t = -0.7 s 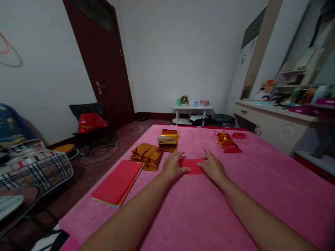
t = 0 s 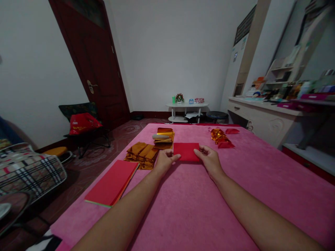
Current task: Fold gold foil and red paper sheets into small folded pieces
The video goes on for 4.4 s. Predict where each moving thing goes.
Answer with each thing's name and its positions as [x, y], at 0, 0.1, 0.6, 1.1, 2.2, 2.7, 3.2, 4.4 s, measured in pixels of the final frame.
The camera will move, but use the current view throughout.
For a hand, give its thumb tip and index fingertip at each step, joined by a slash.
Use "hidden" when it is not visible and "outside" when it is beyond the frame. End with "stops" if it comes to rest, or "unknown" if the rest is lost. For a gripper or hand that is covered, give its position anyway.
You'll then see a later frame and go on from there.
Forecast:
small red paper sheet: [186, 152] [184, 148] [185, 145] [185, 145] [184, 147] [179, 147] [179, 147] [176, 146]
left hand: [182, 155]/[179, 157] [180, 153]/[178, 154] [181, 150]/[178, 157] [181, 152]/[179, 158] [176, 148]/[171, 139] [171, 147]/[166, 141] [172, 147]/[166, 141] [182, 148]/[179, 152]
right hand: [195, 150]/[194, 149] [194, 150]/[193, 151] [194, 150]/[195, 157] [194, 150]/[194, 157] [192, 152]/[192, 159] unknown

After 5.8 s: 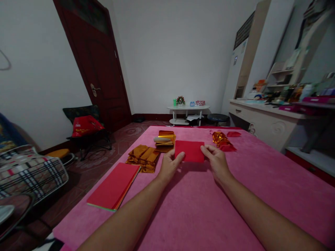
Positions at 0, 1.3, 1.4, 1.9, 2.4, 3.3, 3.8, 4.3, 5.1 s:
small red paper sheet: [189, 151] [189, 157] [189, 157] [191, 159] stops
left hand: [184, 153]/[184, 157] [180, 153]/[181, 153] [180, 153]/[181, 151] [182, 156]/[182, 150] [184, 159]/[183, 153] [187, 162]/[184, 154] [182, 156]/[181, 156] [181, 154]/[180, 155] [182, 156]/[177, 148]
right hand: [201, 148]/[202, 153] [198, 152]/[198, 154] [197, 152]/[198, 154] [198, 152]/[200, 156] [200, 152]/[199, 156] [197, 155]/[198, 158] [200, 153]/[200, 157] stops

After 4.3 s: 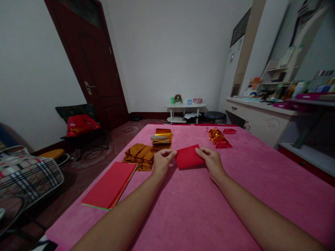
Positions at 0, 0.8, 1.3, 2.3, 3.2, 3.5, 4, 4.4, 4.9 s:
small red paper sheet: [188, 157] [189, 157] [188, 157] [187, 166] [191, 164] [193, 161] [183, 167] [177, 165] [174, 162]
left hand: [177, 152]/[176, 153] [179, 153]/[174, 146] [178, 153]/[173, 146] [176, 162]/[179, 158] [184, 166]/[184, 166] [183, 169]/[186, 167] [180, 167]/[183, 165] [196, 146]/[192, 141] [189, 148]/[184, 143]
right hand: [197, 150]/[196, 152] [197, 149]/[196, 152] [196, 150]/[196, 153] [193, 160]/[194, 163] [169, 165]/[174, 148] [176, 167]/[181, 155] [183, 184]/[186, 162] [184, 184]/[184, 161] [184, 184]/[185, 158]

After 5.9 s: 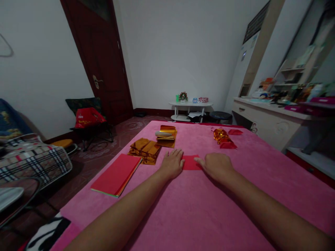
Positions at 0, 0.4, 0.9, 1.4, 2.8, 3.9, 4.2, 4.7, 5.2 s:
small red paper sheet: [191, 162] [191, 163] [188, 153] [187, 153] [186, 150] [187, 150] [188, 150] [188, 151] [188, 158]
left hand: [185, 160]/[185, 152] [184, 159]/[181, 148] [180, 154]/[180, 146] [179, 154]/[178, 146] [178, 151]/[175, 143] [181, 155]/[178, 138] [186, 156]/[187, 145] [182, 161]/[186, 158] [178, 161]/[184, 162]

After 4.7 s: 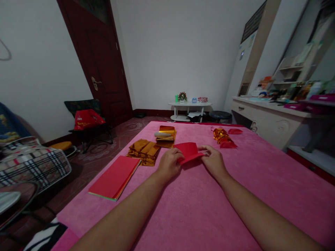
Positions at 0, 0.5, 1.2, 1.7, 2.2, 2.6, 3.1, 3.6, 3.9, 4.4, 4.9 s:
small red paper sheet: [187, 152] [188, 159] [186, 155] [186, 155] [186, 153] [187, 148] [185, 145] stops
left hand: [181, 162]/[186, 159] [177, 162]/[183, 163] [181, 158]/[174, 164] [180, 162]/[176, 161] [182, 163]/[176, 148] [182, 157]/[182, 150] [183, 157]/[181, 152] [182, 152]/[181, 154] [184, 153]/[184, 154] [179, 149]/[179, 155] [180, 151]/[178, 156]
right hand: [201, 155]/[198, 149] [203, 164]/[195, 165] [195, 159]/[197, 163] [195, 159]/[199, 162] [195, 159]/[198, 160] [196, 154]/[200, 156] [197, 150]/[198, 153] [197, 149]/[197, 153] [195, 151]/[192, 153] [195, 152]/[194, 157] [195, 153]/[199, 158]

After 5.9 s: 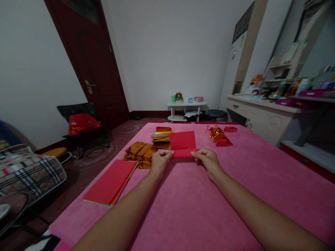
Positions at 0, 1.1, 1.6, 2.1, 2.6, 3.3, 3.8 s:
small red paper sheet: [183, 144] [182, 145] [183, 145] [182, 149] [183, 154] stops
left hand: [174, 152]/[174, 155] [174, 151]/[173, 156] [174, 152]/[173, 156] [174, 155]/[172, 158] [173, 160]/[175, 159] [180, 161]/[181, 160] [180, 161]/[180, 160]
right hand: [192, 152]/[196, 157] [192, 152]/[196, 155] [192, 154]/[195, 152] [191, 155]/[195, 153] [192, 160]/[194, 155] [191, 161]/[187, 163] [196, 171]/[196, 173]

